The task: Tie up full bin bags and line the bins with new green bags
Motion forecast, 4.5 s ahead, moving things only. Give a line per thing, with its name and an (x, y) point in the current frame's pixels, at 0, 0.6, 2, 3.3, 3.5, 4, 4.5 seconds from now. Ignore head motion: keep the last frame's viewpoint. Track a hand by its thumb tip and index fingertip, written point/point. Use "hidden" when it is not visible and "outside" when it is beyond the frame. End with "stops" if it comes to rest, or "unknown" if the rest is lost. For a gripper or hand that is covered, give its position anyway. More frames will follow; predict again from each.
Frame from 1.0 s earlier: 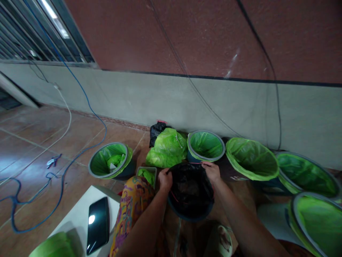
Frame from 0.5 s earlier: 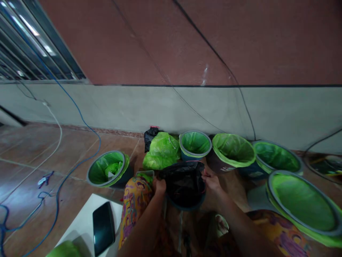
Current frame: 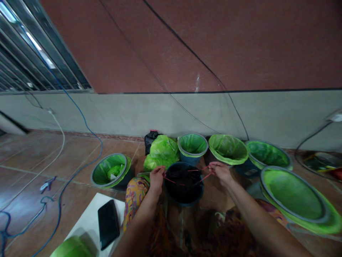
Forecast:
left hand: (165, 168)/(167, 168) (188, 159)/(190, 157) (192, 163)/(195, 169) (194, 171)/(194, 169) (193, 170)/(193, 169) (191, 168)/(192, 168) (178, 166)/(179, 170)

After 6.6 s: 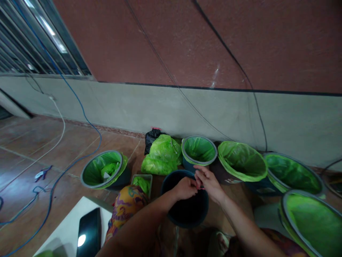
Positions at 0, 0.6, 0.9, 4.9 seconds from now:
black bin bag with red drawstring: (189, 205) (188, 204) (188, 204) (151, 146)
left hand: (197, 192)/(199, 194) (193, 185)/(195, 183) (194, 187)/(195, 186) (141, 137)/(142, 137)
right hand: (195, 171)/(193, 168) (196, 186)/(197, 191) (196, 190)/(198, 193) unknown

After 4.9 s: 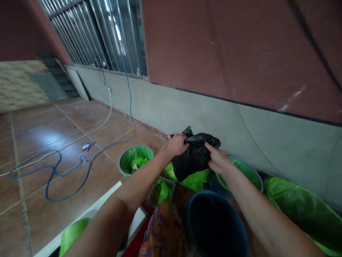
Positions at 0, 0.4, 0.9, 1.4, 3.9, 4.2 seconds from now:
black bin bag with red drawstring: (193, 155) (193, 144) (194, 147) (189, 148) (195, 149) (195, 149)
new green bin bag: hidden hidden hidden hidden (273, 198) (312, 207)
left hand: (187, 144)/(187, 143) (189, 134)/(191, 130) (195, 161)/(192, 149) (186, 160)/(186, 151) (189, 176)/(186, 173) (296, 243)/(285, 196)

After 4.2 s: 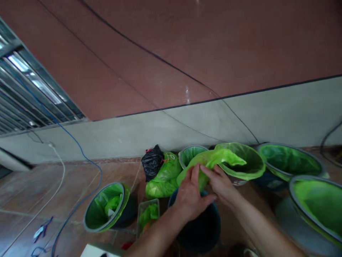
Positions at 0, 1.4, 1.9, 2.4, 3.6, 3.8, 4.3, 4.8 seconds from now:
new green bin bag: (208, 164) (195, 179) (194, 188) (193, 197) (208, 186) (207, 188) (200, 177) (201, 181)
left hand: (211, 195)/(199, 165) (158, 166)/(158, 163) (142, 169)/(142, 167) (210, 181)/(205, 169) (194, 176)/(193, 166) (192, 173)/(194, 169) (165, 164)/(166, 159) (187, 168)/(190, 165)
right hand: (201, 165)/(201, 164) (237, 159)/(240, 163) unknown

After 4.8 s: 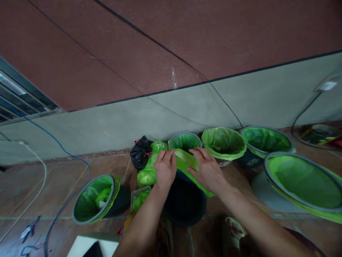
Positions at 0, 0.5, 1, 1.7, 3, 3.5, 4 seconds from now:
new green bin bag: (186, 165) (186, 163) (188, 166) (171, 171) (231, 87) (203, 190) (198, 206)
left hand: (173, 154)/(176, 150) (172, 160)/(178, 154) (151, 151)/(154, 145) (186, 162)/(191, 159) (88, 137)/(91, 116) (108, 167)/(118, 151) (156, 226)/(166, 216)
right hand: (190, 166)/(189, 152) (197, 157)/(193, 157) (218, 149)/(216, 147) (191, 162)/(188, 155) unknown

